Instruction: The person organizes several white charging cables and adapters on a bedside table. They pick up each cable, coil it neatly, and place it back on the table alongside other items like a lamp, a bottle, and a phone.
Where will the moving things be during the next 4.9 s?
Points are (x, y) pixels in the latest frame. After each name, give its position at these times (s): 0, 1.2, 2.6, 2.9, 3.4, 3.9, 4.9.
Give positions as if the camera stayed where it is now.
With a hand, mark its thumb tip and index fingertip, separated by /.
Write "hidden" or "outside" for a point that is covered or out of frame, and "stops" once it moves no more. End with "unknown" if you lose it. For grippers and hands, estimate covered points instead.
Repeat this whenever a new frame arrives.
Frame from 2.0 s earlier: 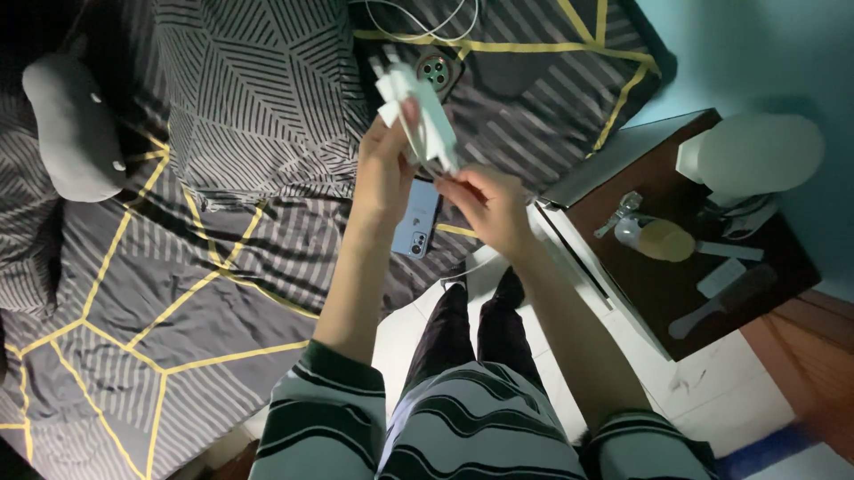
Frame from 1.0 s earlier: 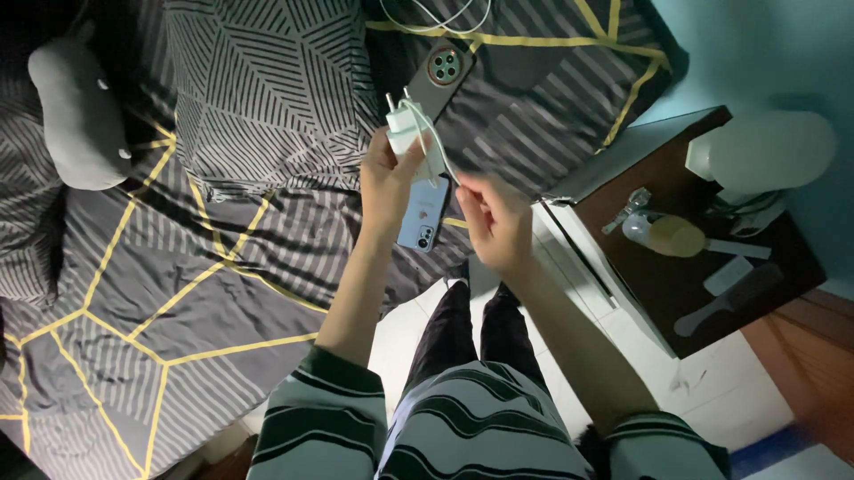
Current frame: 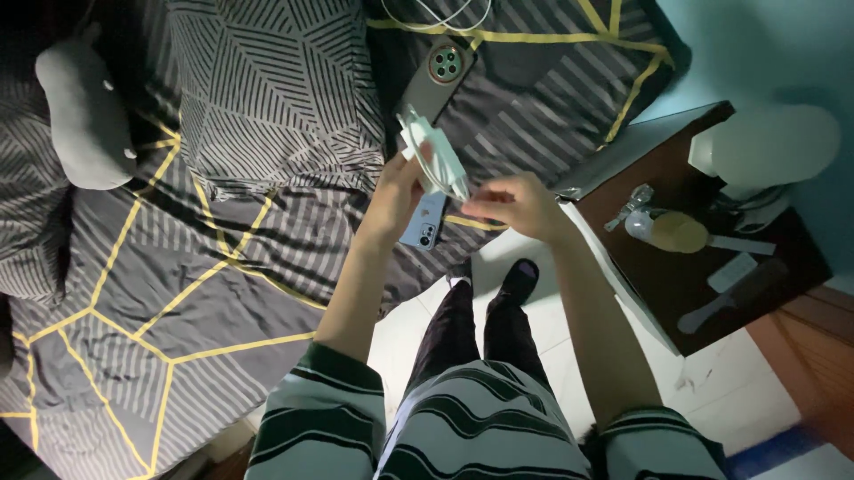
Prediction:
white charger with cable: (434, 156) (437, 137) (442, 140) (466, 141) (488, 155) (490, 155) (542, 169)
left hand: (431, 144)/(444, 152) (443, 141)/(438, 127) (449, 148)/(431, 136) (463, 149)/(446, 142) (473, 170)/(462, 149) (485, 159)/(477, 138) (546, 175)/(526, 151)
right hand: (465, 216)/(472, 215) (462, 181)/(463, 184) (480, 170)/(480, 163) (489, 185)/(498, 184) (520, 170)/(546, 167) (547, 179)/(540, 165) (564, 178)/(566, 153)

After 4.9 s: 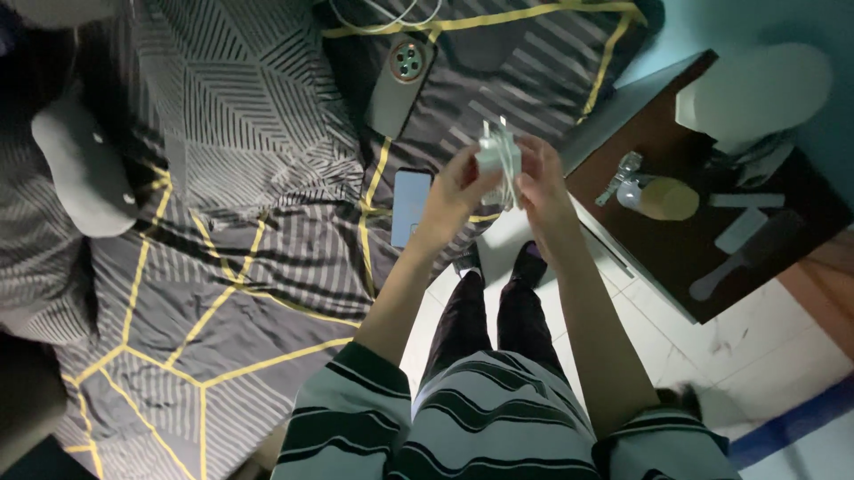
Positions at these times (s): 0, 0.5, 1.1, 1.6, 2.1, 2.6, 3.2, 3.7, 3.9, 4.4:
white charger with cable: (499, 163) (706, 231) (818, 185) (800, 170) (789, 170) (789, 178) (787, 194) (813, 191) (810, 186) (812, 174)
left hand: (504, 169)/(487, 145) (690, 250)/(686, 225) (736, 233)/(732, 199) (699, 215)/(714, 202) (706, 238)/(710, 210) (730, 225)/(741, 204) (753, 214)/(778, 190) (744, 201)/(806, 187) (752, 205)/(811, 182) (767, 197)/(801, 173)
right hand: (517, 171)/(519, 144) (690, 245)/(714, 216) (835, 178)/(812, 195) (800, 160)/(808, 180) (768, 160)/(812, 180) (840, 183)/(833, 188) (804, 205)/(809, 207) (829, 196)/(830, 218) (814, 193)/(817, 193) (803, 191)/(799, 191)

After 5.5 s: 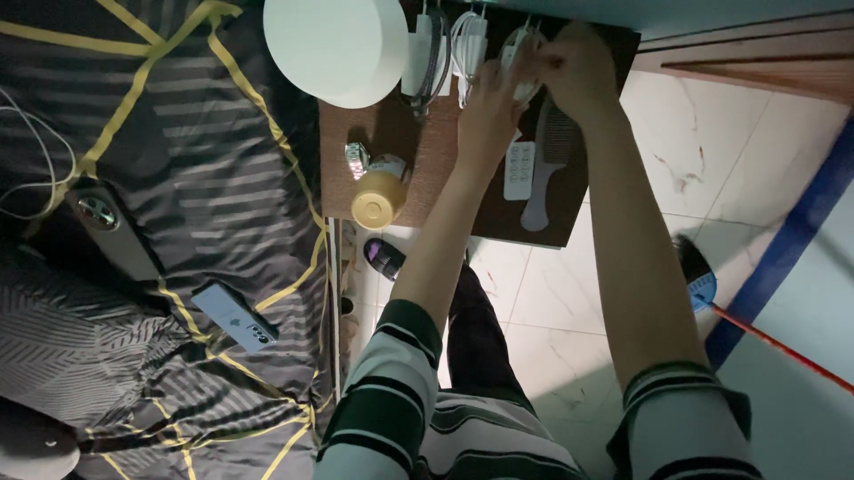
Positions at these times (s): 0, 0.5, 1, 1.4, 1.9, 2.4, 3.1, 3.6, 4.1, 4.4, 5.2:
white charger with cable: (522, 59) (528, 64) (531, 61) (529, 58) (519, 58) (523, 79) stops
white charger with cable: (35, 157) (35, 157) (35, 157) (35, 157) (35, 157) (35, 157) (35, 157) (35, 157) (88, 182) (90, 198) (135, 274)
left hand: (518, 103)/(522, 46) (526, 102)/(520, 46) (527, 101)/(515, 44) (538, 87)/(514, 40) (508, 95)/(505, 50) (504, 115)/(490, 76) (282, 200)/(253, 158) (142, 274)/(140, 260) (147, 275)/(136, 263) (141, 278)/(135, 265) (186, 237)/(227, 246)
right hand: (530, 62)/(541, 72) (536, 97)/(534, 82) (536, 95)/(533, 86) (543, 99)/(537, 104) (529, 100)/(530, 118) (508, 106)/(527, 96) (275, 172)/(251, 153) (135, 237)/(108, 221) (94, 210)/(67, 193) (79, 220)/(90, 214) (44, 351)/(79, 350)

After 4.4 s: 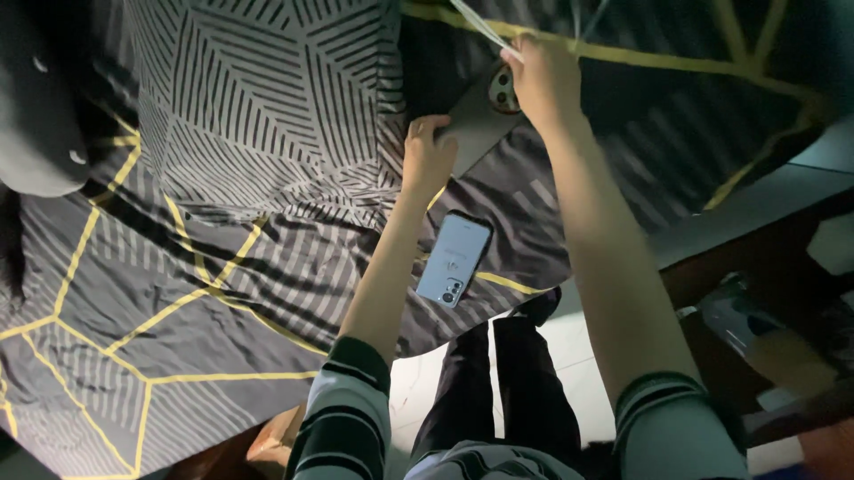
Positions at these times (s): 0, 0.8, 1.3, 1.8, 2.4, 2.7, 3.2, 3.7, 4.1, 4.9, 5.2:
white charger with cable: (514, 40) (585, 191) (529, 180) (606, 184) (653, 263) (626, 331) (617, 298) (628, 206) (605, 253) (555, 189) (536, 272)
left hand: (451, 139)/(449, 120) (584, 180)/(584, 213) (526, 155)/(515, 154) (636, 250)/(655, 191) (682, 322)/(676, 297) (668, 403)/(640, 366) (647, 339)/(597, 334) (636, 232)/(609, 231) (660, 323)/(640, 316) (555, 218)/(558, 217) (549, 320)/(553, 293)
right hand: (502, 53)/(515, 58) (691, 271)/(675, 285) (713, 351)/(699, 368) (626, 339)/(648, 294) (651, 424)/(653, 403) (698, 320)/(727, 310) (757, 273)/(778, 279) (688, 368)/(675, 334) (645, 274)/(654, 262) (586, 307)/(591, 297) (613, 275)/(631, 264)

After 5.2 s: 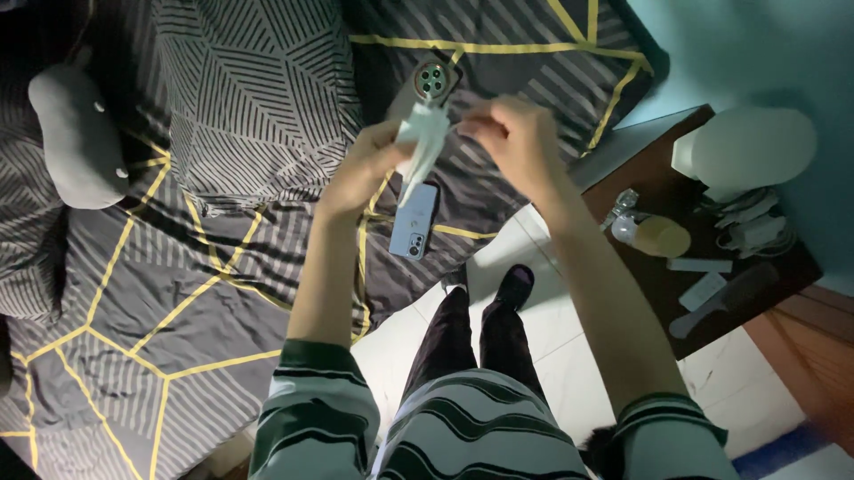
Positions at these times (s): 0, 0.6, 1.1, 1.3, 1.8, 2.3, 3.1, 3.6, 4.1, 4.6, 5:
white charger with cable: (423, 143) (395, 96) (423, 143) (423, 154) (413, 102) (425, 143) (437, 174) (451, 178) (503, 186) (668, 243) (770, 295)
left hand: (421, 150)/(428, 144) (398, 100)/(399, 107) (409, 151)/(413, 162) (424, 159)/(417, 166) (417, 115)/(411, 127) (399, 125)/(424, 146) (450, 198)/(452, 160) (466, 197)/(463, 159) (525, 219)/(497, 185) (671, 275)/(699, 238) (731, 313)/(747, 265)
right hand: (459, 127)/(472, 124) (435, 145)/(436, 139) (440, 132)/(455, 136) (468, 100)/(472, 101) (448, 154)/(451, 154) (488, 168)/(494, 173) (473, 155)/(470, 154) (464, 166)/(464, 149) (551, 175)/(529, 148) (649, 249)/(655, 240) (792, 291)/(774, 295)

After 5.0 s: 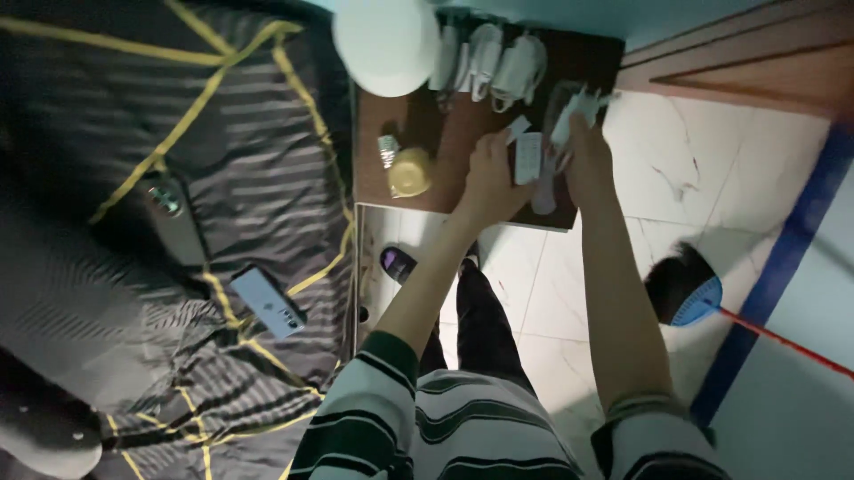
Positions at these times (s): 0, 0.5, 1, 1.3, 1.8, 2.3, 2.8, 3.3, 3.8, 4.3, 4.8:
white charger with cable: (575, 117) (565, 59) (557, 53) (562, 60) (556, 67) stops
bottle with yellow cap: (410, 172) (410, 172) (410, 172) (410, 172) (410, 172) (418, 173) (413, 124) (389, 116) (383, 120) stops
silver metal wristwatch: (387, 151) (387, 151) (387, 151) (387, 151) (387, 151) (387, 151) (387, 149) (387, 162) (410, 176) (409, 188) (433, 170)
left hand: (534, 179)/(508, 125) (536, 114)/(511, 79) (549, 125)/(516, 78) (545, 126)/(516, 80) (513, 178)/(499, 144) (398, 201)/(379, 190) (403, 160)/(384, 160) (394, 188)/(385, 179) (423, 191)/(404, 186) (409, 205)/(402, 191) (427, 188)/(431, 180)
right hand: (570, 109)/(581, 113) (554, 52)/(559, 59) (557, 51)/(567, 51) (575, 53)/(566, 65) (564, 82)/(583, 65) (409, 196)/(439, 154) (401, 148)/(428, 113) (380, 143)/(405, 109) (406, 155)/(418, 121) (418, 188)/(404, 170) (426, 171)/(436, 158)

